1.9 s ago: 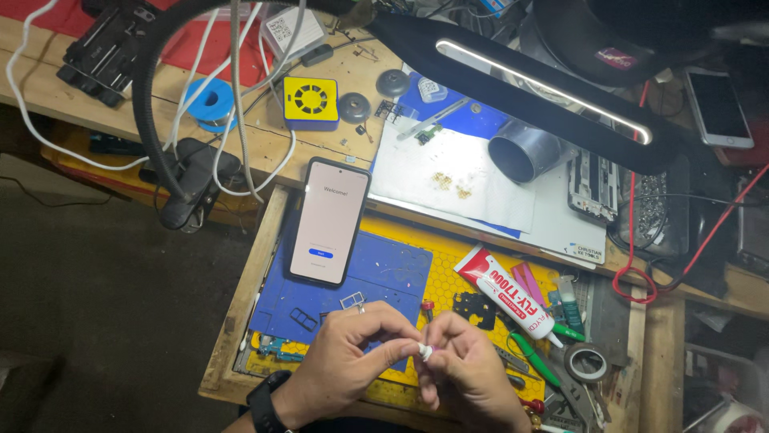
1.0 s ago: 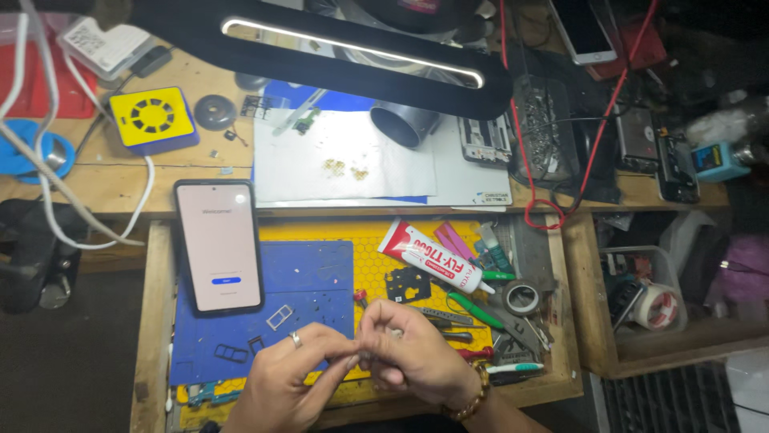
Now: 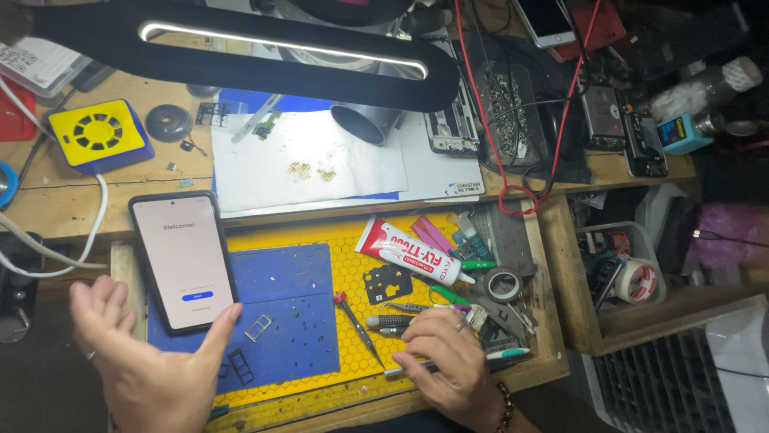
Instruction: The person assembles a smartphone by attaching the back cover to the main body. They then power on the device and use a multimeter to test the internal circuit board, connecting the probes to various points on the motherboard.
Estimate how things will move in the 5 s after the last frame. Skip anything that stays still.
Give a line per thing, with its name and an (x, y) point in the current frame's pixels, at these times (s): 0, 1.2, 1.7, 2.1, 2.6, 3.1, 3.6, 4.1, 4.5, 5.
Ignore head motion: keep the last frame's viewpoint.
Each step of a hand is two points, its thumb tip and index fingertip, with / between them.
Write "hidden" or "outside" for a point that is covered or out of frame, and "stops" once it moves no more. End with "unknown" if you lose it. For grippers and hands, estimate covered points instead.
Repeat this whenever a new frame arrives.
black smartphone with lit welcome screen: (185, 262) (167, 255) (147, 285) (154, 305) (155, 312) (143, 325) (141, 329) stops
left hand: (229, 313)/(77, 284) (222, 278)/(105, 239) (207, 309)/(89, 264) (210, 322)/(90, 281) (205, 328)/(85, 295) (189, 340)/(72, 301) (189, 346)/(71, 306) (190, 347)/(69, 310) stops
right hand: (400, 353)/(413, 352) (407, 353)/(417, 352) outside/(500, 428) unknown

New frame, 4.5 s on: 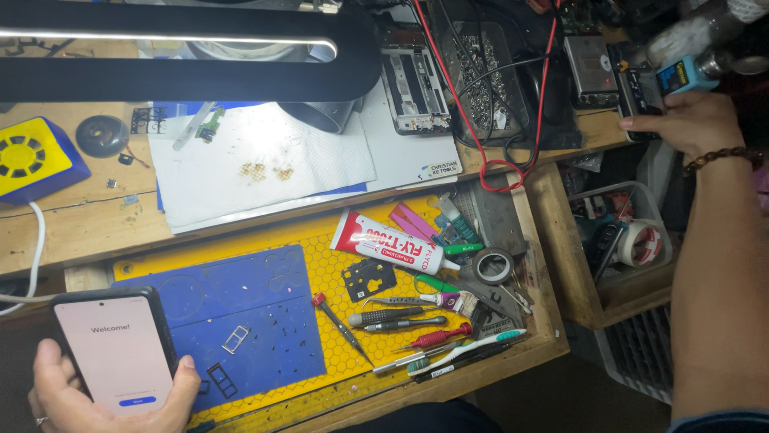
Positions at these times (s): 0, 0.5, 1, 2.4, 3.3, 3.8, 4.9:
black smartphone with lit welcome screen: (119, 355) (120, 357) (118, 356) (176, 356) (164, 350) (232, 326) (336, 305)
opened smartphone with exposed circuit board: (640, 93) (641, 92) (654, 89) (196, 252) (217, 328) (199, 320) (199, 320)
left hand: (181, 361)/(45, 342) (181, 362)/(46, 346) (183, 362)/(48, 341) (227, 371)/(103, 347) (220, 367)/(87, 348) (271, 355)/(163, 312) (332, 366)/(305, 301)
right hand: (618, 120)/(670, 101) (621, 119)/(672, 109) (642, 107)/(656, 97) (303, 277)/(288, 187) (276, 357)/(296, 288) (297, 367)/(282, 314) (319, 368)/(361, 241)

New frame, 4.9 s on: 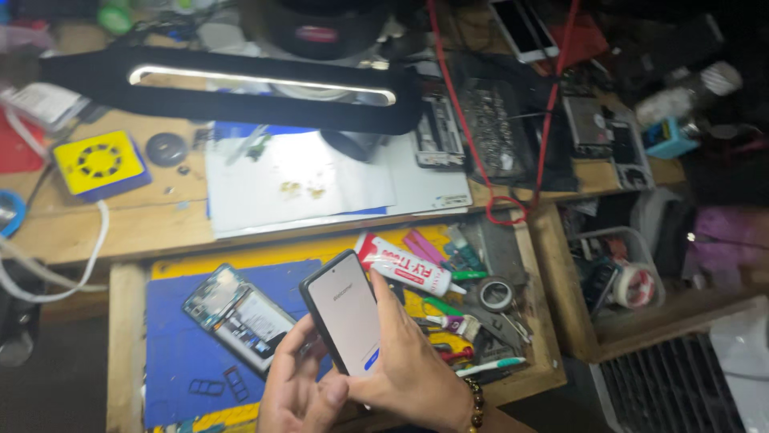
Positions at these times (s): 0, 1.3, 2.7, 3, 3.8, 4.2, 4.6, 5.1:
black smartphone with lit welcome screen: (348, 318) (579, 217) hidden hidden hidden hidden hidden hidden
opened smartphone with exposed circuit board: (243, 320) (243, 320) (243, 320) (243, 320) (243, 320) (238, 280) (249, 312) (270, 319)
left hand: (339, 378)/(316, 315) outside (282, 398)/(279, 379) (291, 395)/(288, 378) (239, 337)/(216, 309) (257, 330)/(233, 307) (267, 332)/(251, 310) (290, 337)/(284, 302)
right hand: (328, 377)/(376, 259) (567, 221)/(593, 205) (477, 232)/(501, 197) (385, 290)/(387, 257) (300, 325)/(305, 266) (292, 342)/(292, 262) (310, 378)/(302, 289) (324, 334)/(322, 277)

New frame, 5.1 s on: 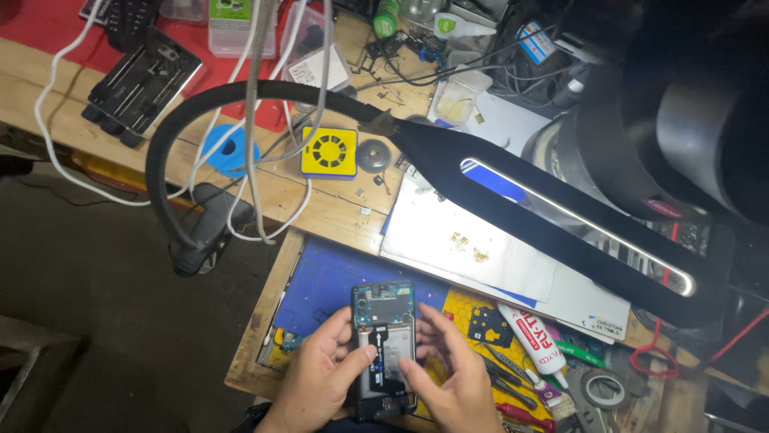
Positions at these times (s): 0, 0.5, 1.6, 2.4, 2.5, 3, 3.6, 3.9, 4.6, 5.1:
opened smartphone with exposed circuit board: (384, 350) (404, 357) (405, 364) (404, 373) (403, 375) (397, 360) (405, 336) (407, 327) (422, 294) (417, 298)
grey charging cable with yellow strap: (252, 180) (252, 180) (252, 180) (252, 180) (252, 180) (252, 180) (252, 180) (258, 202) (223, 237) (198, 256)
left hand: (372, 351)/(378, 314) (381, 349)/(393, 308) (385, 334)/(394, 330) (387, 330)/(400, 327) (387, 332)/(397, 332) (383, 314)/(397, 309) (279, 272)/(257, 242) (289, 252)/(275, 242) (232, 355)/(234, 337) (188, 339)/(208, 335)
right hand: (399, 365)/(419, 309) (403, 344)/(405, 311) (403, 350)/(403, 317) (403, 351)/(402, 318) (404, 352)/(402, 319) (400, 351)/(398, 319) (411, 337)/(407, 312) (409, 327)/(404, 302) (416, 320)/(409, 294) (422, 315)/(414, 288)

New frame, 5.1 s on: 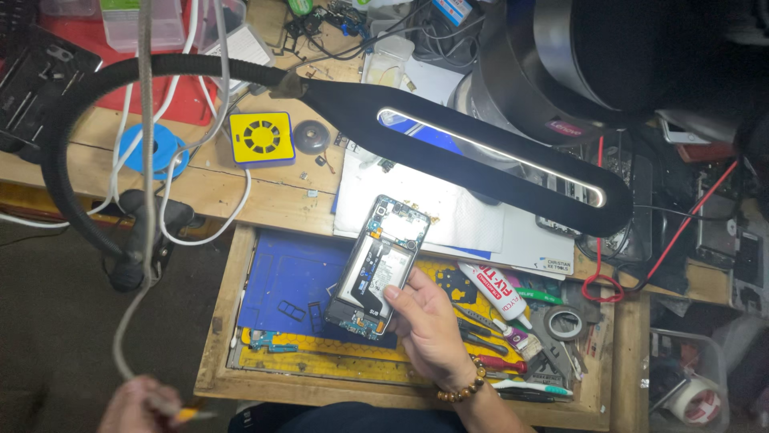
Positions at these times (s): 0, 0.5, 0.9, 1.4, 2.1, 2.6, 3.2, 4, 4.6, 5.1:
opened smartphone with exposed circuit board: (379, 268) (381, 264) (381, 261) (383, 263) (393, 265) (394, 268) (395, 267) (395, 266) (390, 268) (377, 281)
grey charging cable with yellow strap: (148, 274) (202, 257) (198, 268) (205, 270) (220, 268) (211, 277) (206, 278) (199, 279) (199, 276) (208, 271)
left hand: (156, 365)/(178, 356) (192, 363)/(195, 361) (239, 382)/(203, 405) (356, 409)/(356, 380) (337, 363)/(346, 355) (352, 360)/(352, 350) (350, 356)/(349, 331) (349, 353)/(349, 328) (346, 352)/(345, 328) (330, 305)/(324, 263)
right hand: (391, 289)/(379, 265) (394, 283)/(382, 259) (391, 283)/(381, 259) (396, 286)/(385, 261) (404, 287)/(394, 257) (402, 293)/(395, 261) (402, 292)/(396, 260) (400, 295)/(396, 261) (394, 298)/(387, 268) (381, 311)/(376, 274)

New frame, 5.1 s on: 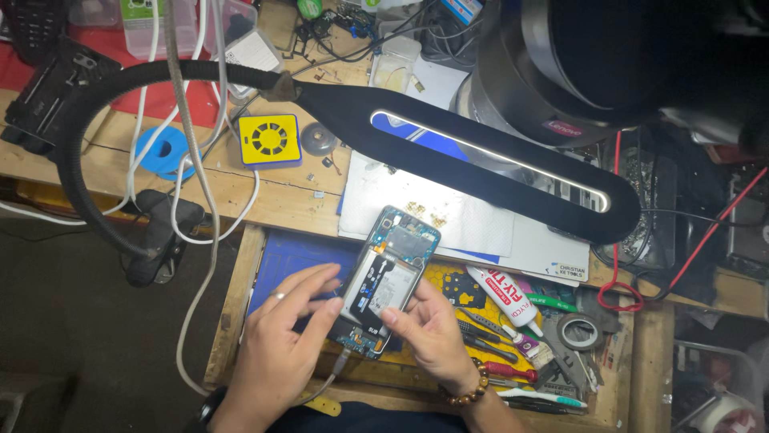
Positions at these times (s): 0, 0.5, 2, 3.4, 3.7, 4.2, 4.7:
opened smartphone with exposed circuit board: (384, 283) (380, 282) (357, 295) (365, 307) (367, 311) (367, 318) (356, 313)
left hand: (335, 305)/(331, 264) (407, 326)/(378, 252) (375, 324)/(371, 268) (375, 335)/(391, 294) (380, 349)/(390, 295) (386, 355)/(382, 289) (362, 354)/(370, 287)
right hand: (388, 313)/(384, 276) (377, 327)/(373, 287) (399, 302)/(397, 272) (407, 277)/(411, 279) (414, 278)/(411, 279) (439, 276)/(432, 279) (457, 309)/(461, 301)

